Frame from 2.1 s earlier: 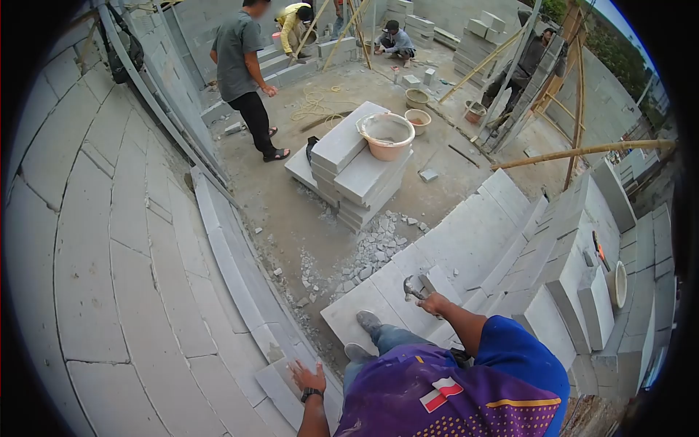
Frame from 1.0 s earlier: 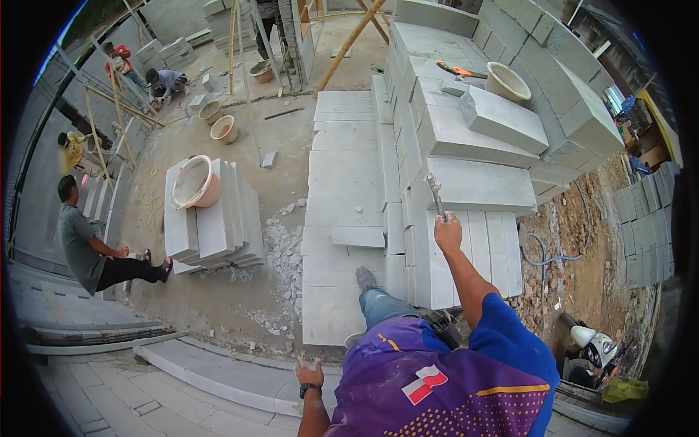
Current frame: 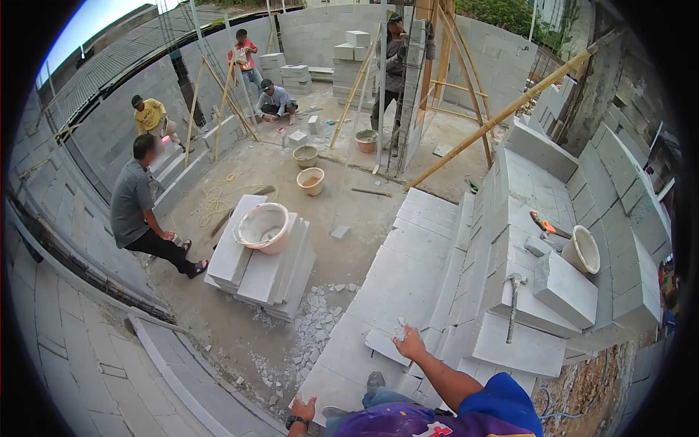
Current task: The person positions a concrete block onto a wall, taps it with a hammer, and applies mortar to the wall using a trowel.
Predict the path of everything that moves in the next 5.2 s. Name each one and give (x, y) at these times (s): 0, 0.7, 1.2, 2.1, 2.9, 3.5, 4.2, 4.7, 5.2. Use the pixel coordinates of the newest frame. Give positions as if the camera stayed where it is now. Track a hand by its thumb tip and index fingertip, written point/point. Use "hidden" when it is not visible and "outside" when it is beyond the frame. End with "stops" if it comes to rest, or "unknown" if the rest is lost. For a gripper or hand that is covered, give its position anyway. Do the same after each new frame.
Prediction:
left hand: (316, 396)/(297, 392) (280, 422)/(272, 419) (274, 415)/(269, 411) (268, 405)/(258, 399) (270, 421)/(261, 420) outside (264, 415)/(257, 411) (277, 436)/(267, 434) (270, 422)/(260, 419)
right hand: (393, 339)/(405, 324) (353, 389)/(365, 373) (266, 390)/(262, 365) (376, 388)/(387, 380) (344, 313)/(373, 284) (409, 426)/(420, 429) (371, 387)/(385, 379) (397, 404)/(395, 399) (369, 392)/(381, 379)

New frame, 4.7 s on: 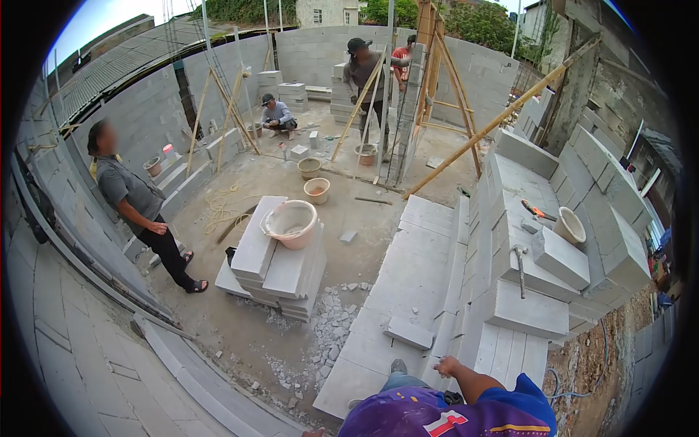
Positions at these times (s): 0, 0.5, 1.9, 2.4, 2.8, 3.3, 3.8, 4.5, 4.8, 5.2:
left hand: (323, 424)/(308, 425) (318, 407)/(303, 408) (355, 366)/(336, 364) (344, 322)/(327, 317) (330, 329)/(316, 321) (352, 320)/(341, 310) (354, 340)/(340, 329) (390, 359)/(379, 343) (393, 361)/(383, 343) (423, 368)/(426, 349)
right hand: (436, 370)/(433, 367) (415, 355)/(422, 344) (450, 345)/(454, 344) (446, 379)/(448, 379) (419, 398)/(418, 401) (426, 399)/(423, 403) (431, 407)/(429, 407) (442, 425)/(443, 422) (444, 421)/(443, 423) outside

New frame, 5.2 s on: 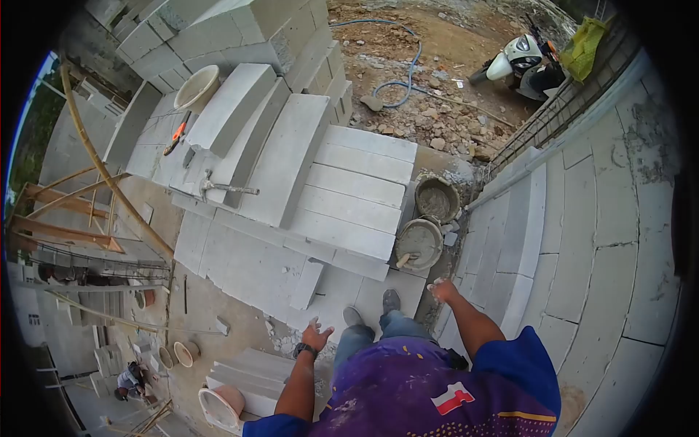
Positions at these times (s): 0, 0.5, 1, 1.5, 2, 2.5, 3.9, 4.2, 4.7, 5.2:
light mortar bucket: (419, 245) (419, 245) (419, 245) (420, 244) (420, 256) (403, 312) (393, 345) stops
wooden-handled trowel: (408, 258) (408, 258) (408, 258) (408, 258) (408, 258) (408, 258) (408, 258) (382, 345) (389, 356) (391, 360)
left hand: (333, 330)/(313, 318) (376, 230)/(365, 208) (387, 224)/(371, 201) (387, 220)/(368, 200) (386, 219)/(367, 199) (390, 225)/(372, 202) (371, 374)/(370, 361) (374, 364)/(371, 356) (387, 350)/(385, 338) (389, 354)/(387, 340)
right hand: (428, 288)/(433, 289) (418, 320)/(424, 319) (400, 257)/(410, 258) (422, 227)/(429, 224) (415, 271)/(417, 271) (398, 323)/(402, 327) (369, 359)/(372, 361) (375, 348)/(374, 351) (375, 357)/(379, 359) (375, 373)/(384, 372)

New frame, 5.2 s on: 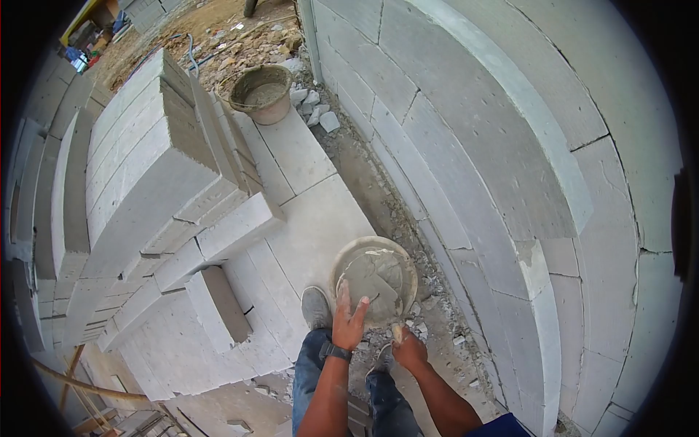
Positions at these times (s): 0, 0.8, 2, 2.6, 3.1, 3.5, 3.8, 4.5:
wooden-handled trowel: (388, 305) (391, 290) (425, 328) (548, 322) (539, 281) (545, 293) (531, 353) (514, 285)
left hand: (365, 301)/(345, 284) (376, 316)/(357, 302) (382, 320)/(373, 302) (407, 322)/(398, 304) (409, 319)/(399, 303) (408, 315)/(398, 297) (407, 309)/(396, 291) (405, 298)/(396, 279)
right hand: (392, 344)/(404, 329) (393, 325)/(401, 313) (439, 369)/(437, 360) (550, 364)/(560, 348) (546, 327)/(556, 305) (542, 341)/(552, 325) (528, 375)/(521, 375) (520, 310)/(510, 314)

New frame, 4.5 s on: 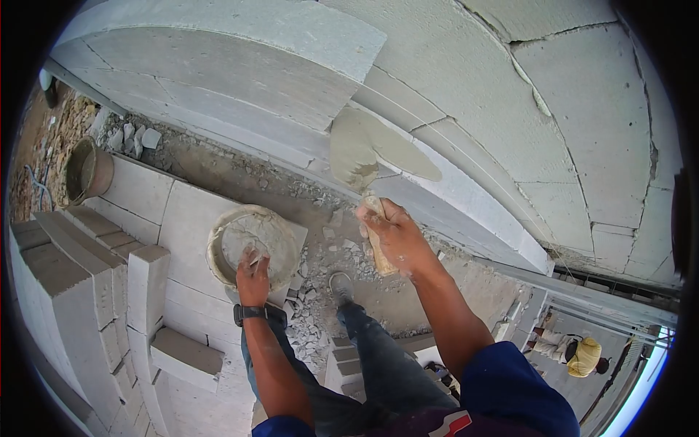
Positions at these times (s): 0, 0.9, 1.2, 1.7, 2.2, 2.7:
wooden-handled trowel: (362, 173) (381, 170) (412, 182) (432, 194) (404, 167) (356, 158)
left hand: (265, 257)/(249, 244) (268, 256)/(251, 244) (271, 258)/(255, 245) (287, 256)/(270, 244) (271, 256)/(256, 245) (267, 261)/(252, 249)
right hand: (360, 209)/(360, 216) (371, 211)/(376, 211) (404, 222)/(405, 222) (431, 231)/(426, 230) (414, 190)/(404, 197) (355, 197)/(353, 203)

